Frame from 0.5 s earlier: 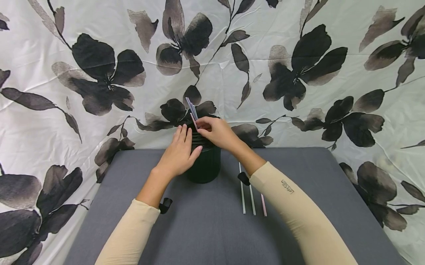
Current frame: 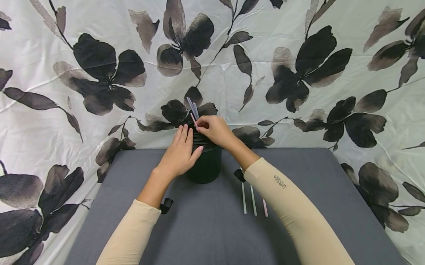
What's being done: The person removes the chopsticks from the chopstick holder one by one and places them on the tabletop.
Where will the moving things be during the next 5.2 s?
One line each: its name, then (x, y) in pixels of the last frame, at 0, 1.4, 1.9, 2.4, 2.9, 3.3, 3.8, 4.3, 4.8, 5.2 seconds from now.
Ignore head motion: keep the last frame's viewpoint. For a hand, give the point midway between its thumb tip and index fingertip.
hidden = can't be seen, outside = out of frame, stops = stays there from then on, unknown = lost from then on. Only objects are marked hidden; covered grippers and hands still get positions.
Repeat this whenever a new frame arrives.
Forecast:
pink chopstick: (195, 122) (227, 104) (257, 107) (275, 127) (275, 152) (274, 169) (273, 182) (273, 186) (272, 187) (272, 189)
right hand: (200, 127) (234, 96) (266, 97) (281, 115) (279, 137) (276, 152) (275, 166) (274, 169) (273, 170) (273, 164)

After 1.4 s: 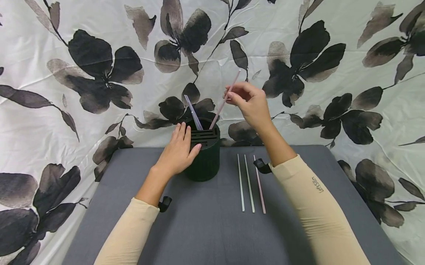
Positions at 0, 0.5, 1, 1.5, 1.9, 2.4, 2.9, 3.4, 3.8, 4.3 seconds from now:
pink chopstick: (225, 99) (255, 101) (272, 121) (272, 146) (271, 162) (271, 176) (271, 179) (270, 180) stops
right hand: (232, 91) (263, 92) (277, 110) (276, 132) (273, 147) (272, 160) (271, 163) (270, 164) (270, 158) (255, 139)

